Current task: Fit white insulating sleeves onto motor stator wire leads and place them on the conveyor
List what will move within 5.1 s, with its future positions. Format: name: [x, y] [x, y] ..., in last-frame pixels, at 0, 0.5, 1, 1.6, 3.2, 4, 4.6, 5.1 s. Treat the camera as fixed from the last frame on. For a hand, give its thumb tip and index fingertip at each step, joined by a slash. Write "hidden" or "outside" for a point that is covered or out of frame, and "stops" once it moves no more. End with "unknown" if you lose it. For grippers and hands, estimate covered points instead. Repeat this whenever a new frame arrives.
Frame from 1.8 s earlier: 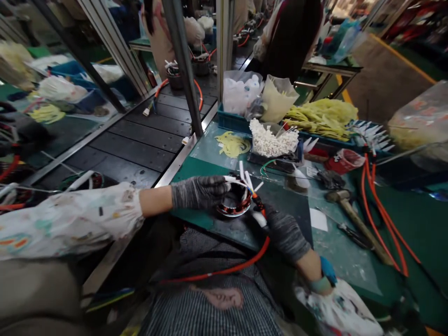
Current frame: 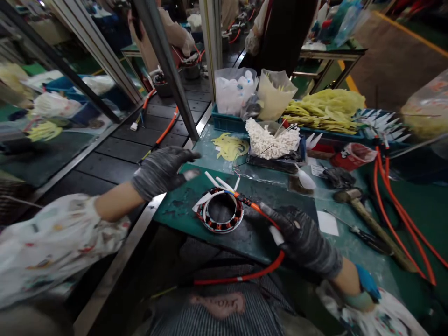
yellow curved insulating sheet: hidden hidden hidden hidden hidden hidden [207, 148] [239, 219]
left hand: [210, 179]/[209, 161] [247, 195]/[251, 188] [248, 211]/[253, 185] [251, 217]/[259, 214] [225, 221]/[236, 214] [231, 149]/[225, 146] [201, 155]/[208, 147] [229, 229]/[236, 219]
right hand: [275, 224]/[263, 203] [271, 206]/[261, 192] [261, 227]/[258, 222] [265, 237]/[253, 228] unknown

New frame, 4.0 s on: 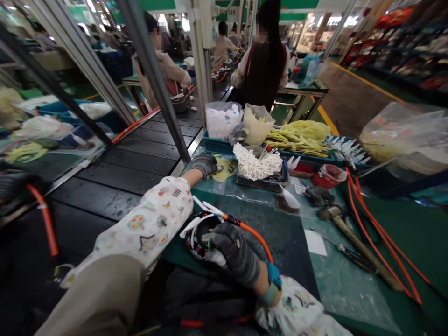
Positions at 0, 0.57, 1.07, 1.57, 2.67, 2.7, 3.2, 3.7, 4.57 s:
motor stator with orange cable: [206, 235] [212, 233] [210, 232] [210, 232] [221, 258] [223, 259] [222, 263] [231, 257] [236, 239]
yellow curved insulating sheet: hidden [197, 172] [229, 243] hidden hidden hidden hidden hidden hidden
left hand: [221, 170]/[215, 167] [190, 179]/[197, 170] [218, 255]/[226, 243] unknown
right hand: [207, 253]/[199, 239] [245, 218]/[235, 215] [247, 220]/[236, 219] [207, 242]/[202, 236] [235, 273]/[227, 263] [235, 270]/[227, 256] [231, 275]/[228, 250] [244, 273]/[238, 259] unknown

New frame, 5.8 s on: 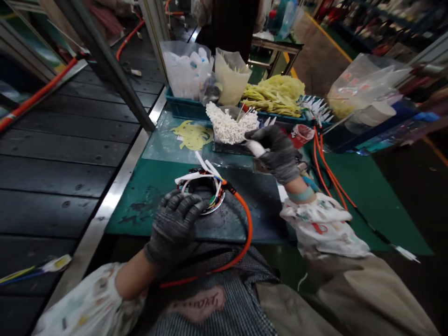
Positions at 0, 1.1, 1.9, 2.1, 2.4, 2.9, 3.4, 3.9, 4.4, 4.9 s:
motor stator with orange cable: [202, 192] [205, 194] [202, 195] [202, 196] [202, 196] [201, 195] [201, 192] [195, 196] stops
white cable tie: hidden [228, 218] [216, 211] [215, 207] [210, 215] [214, 198] [217, 184] [214, 180] stops
left hand: [193, 211]/[205, 205] [215, 210]/[210, 205] [214, 207]/[215, 199] [214, 208]/[213, 205] [214, 208]/[214, 203] [216, 206]/[214, 206] [188, 210]/[207, 204] [194, 216]/[196, 208] [198, 209]/[195, 203] [201, 214]/[195, 205]
right hand: [250, 141]/[256, 141] [238, 233]/[232, 233] [209, 199]/[206, 198] [210, 194]/[207, 193] [212, 209]/[209, 211] [203, 198]/[198, 199] [204, 184]/[197, 176] [211, 147]/[209, 134] [220, 133]/[221, 132] unknown

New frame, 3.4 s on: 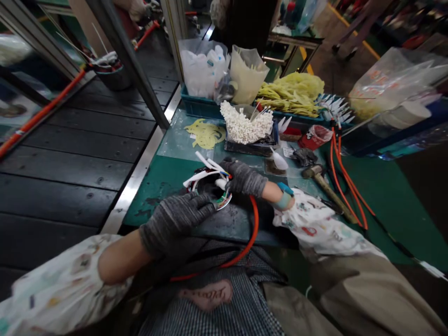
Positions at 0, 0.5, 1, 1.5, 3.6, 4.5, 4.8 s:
motor stator with orange cable: [213, 190] [207, 194] stops
white cable tie: [228, 183] [226, 179] [222, 176] [225, 178] stops
white cable tie: hidden hidden hidden hidden [207, 196] [210, 211] [209, 207]
left hand: [200, 207]/[219, 202] [205, 213]/[207, 206] [210, 206]/[207, 201] [212, 212]/[206, 203] [211, 216]/[207, 207] [209, 209]/[209, 205] [210, 213]/[207, 205]
right hand: [215, 182]/[208, 174] [223, 146]/[222, 133] [233, 132]/[234, 131] unknown

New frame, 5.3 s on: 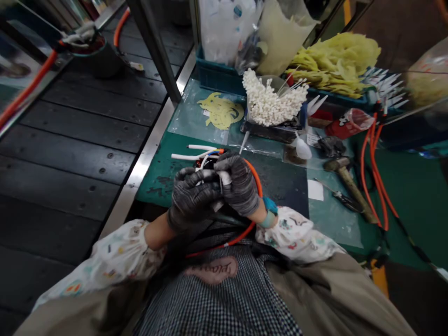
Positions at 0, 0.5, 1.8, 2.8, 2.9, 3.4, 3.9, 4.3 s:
motor stator with orange cable: [214, 175] [218, 176] [230, 195] [253, 181] [251, 178] [230, 183] [225, 178] [217, 169]
white cable tie: [244, 143] [240, 159] [253, 211] hidden hidden [253, 212] [254, 200] hidden
white cable tie: [222, 193] [221, 196] [231, 237] [265, 215] [267, 212] [222, 227] [228, 216] hidden
small white glue bottle: [302, 149] [300, 146] [250, 220] [279, 195] [292, 194] [301, 143] [301, 147] [301, 147]
left hand: [223, 193]/[223, 192] [197, 175]/[206, 155] [223, 215]/[235, 185] [276, 159]/[262, 162] [279, 153]/[261, 156] [227, 163]/[222, 154] [222, 161]/[225, 141] [222, 193]/[236, 183]
right hand: [221, 170]/[212, 173] [300, 150]/[307, 148] [243, 222]/[241, 212] [272, 193]/[272, 188] [283, 194]/[283, 188] [299, 147]/[304, 133] [333, 187]/[335, 178] [338, 206]/[332, 188]

